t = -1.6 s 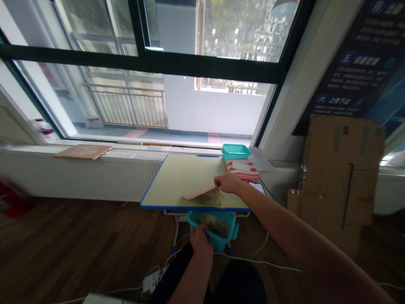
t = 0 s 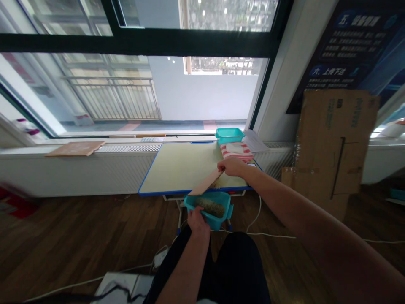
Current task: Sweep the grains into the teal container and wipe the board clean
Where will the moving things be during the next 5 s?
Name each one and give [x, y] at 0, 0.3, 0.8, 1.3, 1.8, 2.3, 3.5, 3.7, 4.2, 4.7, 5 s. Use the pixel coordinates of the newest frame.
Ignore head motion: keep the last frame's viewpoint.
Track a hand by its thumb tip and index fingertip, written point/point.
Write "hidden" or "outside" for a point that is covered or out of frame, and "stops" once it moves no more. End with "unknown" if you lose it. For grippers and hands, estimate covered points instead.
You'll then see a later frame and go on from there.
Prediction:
small brown cardboard sheet: [205, 183] [207, 184] [211, 188] [215, 177] [266, 179] [398, 195] [212, 170] [211, 173] [207, 181] [201, 171] [196, 177]
teal plastic container: [211, 207] [210, 208] [214, 208] [215, 208] [212, 210] [215, 215] [215, 206] [217, 208] [218, 211] [216, 210] [214, 209]
right hand: [227, 171]/[221, 171] [228, 171]/[222, 172] [231, 173]/[224, 174] [236, 160]/[228, 162] [282, 197]/[283, 188] [369, 243]/[394, 217] [234, 176]/[223, 170] [233, 178]/[223, 172] [230, 185]/[219, 178] [221, 168]/[212, 166] [215, 167]/[205, 169]

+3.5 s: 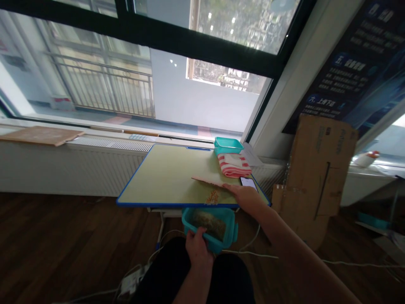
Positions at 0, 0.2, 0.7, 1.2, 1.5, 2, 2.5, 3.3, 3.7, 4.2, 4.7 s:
small brown cardboard sheet: [211, 182] [209, 187] [204, 196] [199, 183] [192, 190] [200, 202] [204, 209] [228, 180] [225, 183] [219, 194] [194, 166]
teal plastic container: [210, 226] [213, 229] [214, 234] [211, 231] [209, 230] [211, 230] [212, 229] [208, 227] [208, 226] [203, 224] [198, 222]
left hand: [205, 228]/[198, 231] [207, 230]/[200, 232] [206, 233]/[199, 236] [204, 233]/[196, 237] [202, 232]/[195, 234] [204, 232]/[197, 234] [204, 229]/[197, 232] [202, 229]/[195, 233] [201, 227]/[195, 230] [199, 225]/[194, 227] [192, 223]/[186, 226]
right hand: [235, 193]/[223, 184] [234, 194]/[223, 187] [230, 204]/[218, 193] [222, 182]/[211, 178] [214, 180]/[202, 181] [224, 185]/[210, 188] [228, 185]/[215, 190] [242, 183]/[241, 181] [234, 189]/[236, 191] [227, 191]/[229, 194] [211, 170]/[208, 167]

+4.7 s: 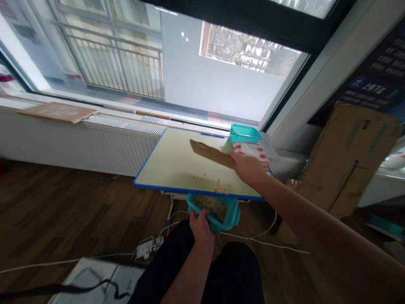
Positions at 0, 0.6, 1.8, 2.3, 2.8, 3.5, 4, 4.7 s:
small brown cardboard sheet: [213, 154] [182, 177] [221, 200] [224, 212] [222, 207] [236, 170] [222, 178] [212, 174]
teal plastic container: [213, 210] [204, 212] [230, 221] hidden hidden [218, 213] stops
left hand: [207, 210]/[201, 212] [196, 209]/[191, 211] [205, 205]/[201, 200] unknown
right hand: [232, 160]/[228, 156] [204, 166]/[196, 168] [250, 189]/[238, 191] [256, 201]/[248, 202] [254, 197]/[241, 198] [258, 179]/[249, 171] [247, 189]/[237, 182] [240, 182]/[228, 175]

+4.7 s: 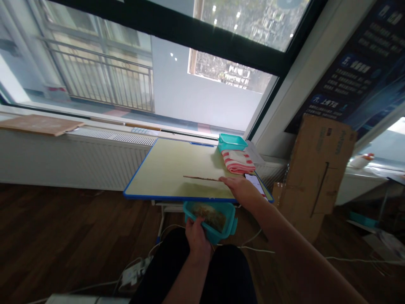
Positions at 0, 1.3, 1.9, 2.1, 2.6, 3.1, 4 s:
small brown cardboard sheet: [203, 179] [216, 198] [217, 201] [216, 196] [208, 170] [206, 209] [202, 190]
teal plastic container: [211, 220] [210, 221] [208, 220] [208, 221] [206, 222] [209, 236] [198, 220]
left hand: [203, 218]/[198, 219] [201, 219]/[195, 223] [200, 219]/[193, 224] [199, 219]/[192, 224] [198, 220]/[193, 223] [195, 221]/[190, 219] [190, 223]/[185, 223]
right hand: [229, 185]/[218, 180] [248, 202]/[234, 197] [249, 204]/[233, 199] [249, 202]/[233, 196] [228, 179]/[220, 172] [230, 227]/[214, 219] [231, 199]/[216, 192]

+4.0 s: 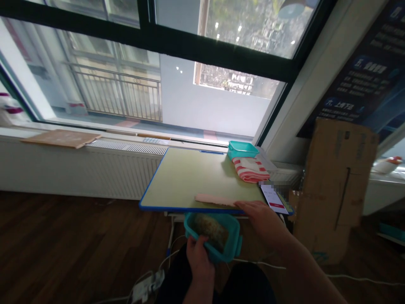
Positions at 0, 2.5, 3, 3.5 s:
small brown cardboard sheet: [217, 201] hidden [312, 140] hidden
teal plastic container: [214, 234] [236, 263] [265, 144] [244, 138]
left hand: [206, 237]/[200, 237] [237, 281]/[223, 240] [255, 147]/[242, 135] [243, 137]/[233, 134]

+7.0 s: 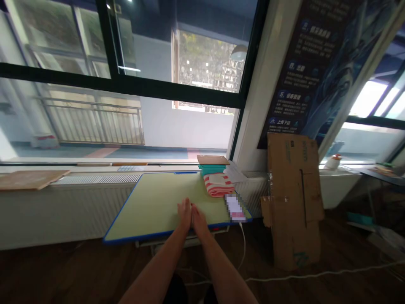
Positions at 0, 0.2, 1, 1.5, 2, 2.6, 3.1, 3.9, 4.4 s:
white tissue: [217, 179] [217, 179] [217, 179] [208, 177] [198, 188] [197, 188] [205, 187] [195, 189] [196, 190]
left hand: [192, 203]/[190, 198] [186, 199]/[187, 197] [203, 189]/[203, 184] [201, 188]/[196, 182] [193, 185]/[194, 184] [188, 185]/[190, 185] [209, 191]/[197, 180] [185, 184]/[190, 187] [183, 187]/[181, 186]

